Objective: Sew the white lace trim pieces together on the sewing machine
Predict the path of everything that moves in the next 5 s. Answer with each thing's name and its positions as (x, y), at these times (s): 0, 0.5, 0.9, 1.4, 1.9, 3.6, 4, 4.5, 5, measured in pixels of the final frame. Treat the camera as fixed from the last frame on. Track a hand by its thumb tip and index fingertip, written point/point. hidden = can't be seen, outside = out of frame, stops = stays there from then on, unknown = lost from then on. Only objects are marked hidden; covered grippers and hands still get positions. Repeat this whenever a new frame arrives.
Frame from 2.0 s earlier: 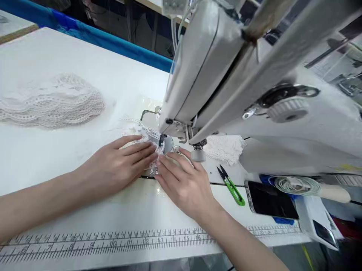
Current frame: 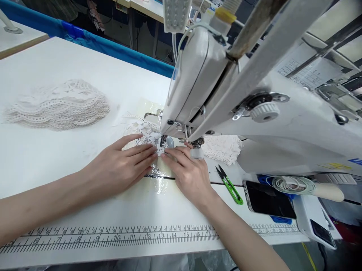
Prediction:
white lace piece: (146, 132) (147, 128) (145, 125) (144, 148) (81, 174) hidden hidden hidden hidden
white lace piece: hidden hidden hidden hidden hidden (213, 140) (175, 165) (127, 206) (122, 201)
left hand: (149, 164)/(161, 159) (152, 158)/(161, 153) (153, 152)/(161, 146) (136, 142)/(136, 151) (85, 137)/(97, 149) unknown
right hand: (178, 159)/(161, 156) (178, 156)/(162, 150) (184, 155)/(166, 150) (160, 169)/(153, 145) (92, 160)/(110, 154) (206, 152)/(199, 148) (178, 177)/(176, 182) outside (139, 177)/(156, 180)

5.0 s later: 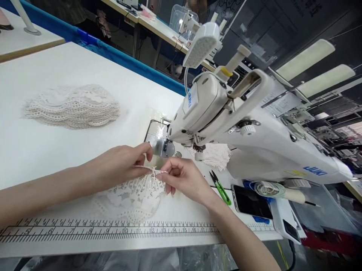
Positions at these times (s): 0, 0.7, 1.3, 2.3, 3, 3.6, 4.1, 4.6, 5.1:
white lace piece: (133, 196) (147, 190) (145, 192) (151, 192) (156, 181) (160, 173) (162, 172) (163, 168) (165, 159)
left hand: (152, 170)/(147, 164) (151, 165)/(152, 171) (149, 171)/(151, 173) (152, 166)/(158, 162) (160, 167)/(166, 159) (161, 166)/(166, 155) (161, 166)/(168, 155) (161, 168)/(166, 157) (151, 167)/(149, 173)
right hand: (151, 174)/(163, 178) (164, 171)/(161, 168) (169, 171)/(161, 174) (163, 161)/(161, 166) (178, 163)/(169, 152) (177, 161)/(169, 150) (176, 160)/(169, 149) (178, 159)/(171, 150) (174, 170)/(171, 174)

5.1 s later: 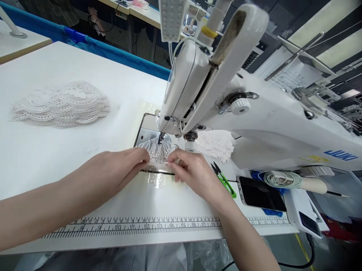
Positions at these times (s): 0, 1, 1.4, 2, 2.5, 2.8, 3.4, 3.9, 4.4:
white lace piece: (157, 153) (158, 154) (158, 152) (159, 144) (160, 146) (157, 145) (158, 143) (153, 136) (153, 130)
left hand: (142, 162)/(142, 169) (150, 163)/(158, 163) (149, 165)/(159, 161) (150, 153)/(163, 151) (157, 143)/(159, 151) (150, 157)/(160, 157) (149, 154)/(161, 153) (149, 161)/(160, 157) (152, 156)/(159, 150)
right hand: (169, 164)/(166, 169) (167, 164)/(160, 168) (166, 165)/(159, 168) (170, 153)/(159, 153) (164, 148)/(160, 150) (164, 156)/(158, 158) (166, 152)/(159, 154) (163, 156)/(161, 150) (163, 153)/(163, 147)

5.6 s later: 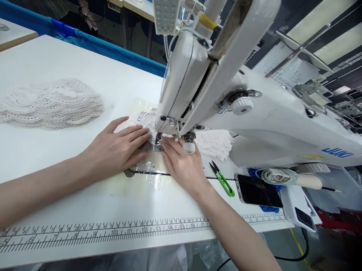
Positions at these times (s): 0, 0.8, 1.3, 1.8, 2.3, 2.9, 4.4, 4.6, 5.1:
white lace piece: (149, 124) (148, 128) (148, 159) (155, 163) (155, 163) (154, 159) (154, 149) (154, 149) (153, 140)
left hand: (149, 152)/(153, 141) (146, 141)/(145, 137) (145, 149)/(151, 148) (151, 163)/(157, 153) (152, 166)/(157, 153) (152, 171)/(155, 157) (145, 157)/(155, 152) (146, 155)/(155, 152) (148, 155)/(155, 152)
right hand: (165, 150)/(160, 143) (158, 163)/(144, 161) (157, 162)/(148, 163) (163, 154)/(159, 151) (162, 155)/(161, 148) (162, 157)/(160, 156) (165, 160)/(156, 158) (164, 158)/(154, 156) (161, 156)/(154, 154)

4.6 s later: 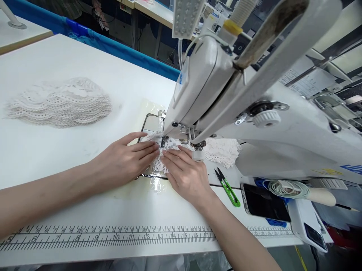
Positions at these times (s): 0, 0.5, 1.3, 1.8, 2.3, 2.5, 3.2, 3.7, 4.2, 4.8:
white lace piece: (159, 152) (158, 143) (157, 136) (156, 129) (147, 139) (139, 183) (150, 167) (148, 166) (149, 171) (143, 175)
left hand: (151, 158)/(160, 155) (153, 158)/(160, 155) (156, 160)/(159, 151) (156, 154)/(160, 145) (150, 163)/(156, 162) (149, 167)/(159, 164) (141, 160)/(152, 156) (158, 168)/(145, 171) (142, 164)/(139, 181) (140, 162)/(155, 166)
right hand: (169, 162)/(159, 160) (166, 160)/(159, 158) (163, 159)/(162, 153) (165, 157)/(166, 149) (172, 155)/(167, 147) (172, 156)/(166, 150) (154, 170)/(158, 163) (163, 166)/(164, 160) (166, 167)/(158, 162) (166, 168)/(154, 173)

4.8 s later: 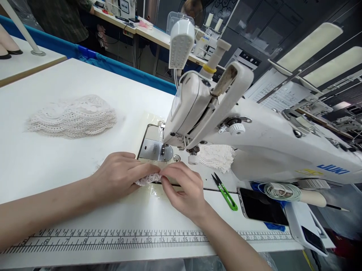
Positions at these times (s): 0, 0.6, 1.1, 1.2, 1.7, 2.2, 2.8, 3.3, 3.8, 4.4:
white lace piece: (146, 179) (140, 191) (138, 165) (140, 165) (146, 157) (147, 154) (148, 150) (153, 152) (154, 157) (153, 152)
left hand: (143, 168)/(156, 171) (154, 179)/(150, 186) (151, 167)/(159, 165) (153, 173)/(160, 167) (158, 167)/(165, 159) (159, 165)/(164, 158) (159, 162)/(164, 157) (144, 170)/(151, 169) (162, 154)/(162, 156) (155, 168)/(161, 166)
right hand: (166, 173)/(156, 177) (160, 178)/(158, 185) (161, 160)/(161, 166) (162, 159)/(162, 164) (173, 167)/(163, 159) (172, 166)/(164, 159) (172, 164)/(165, 156) (170, 163)/(162, 163) (169, 156)/(163, 157) (168, 164)/(163, 167)

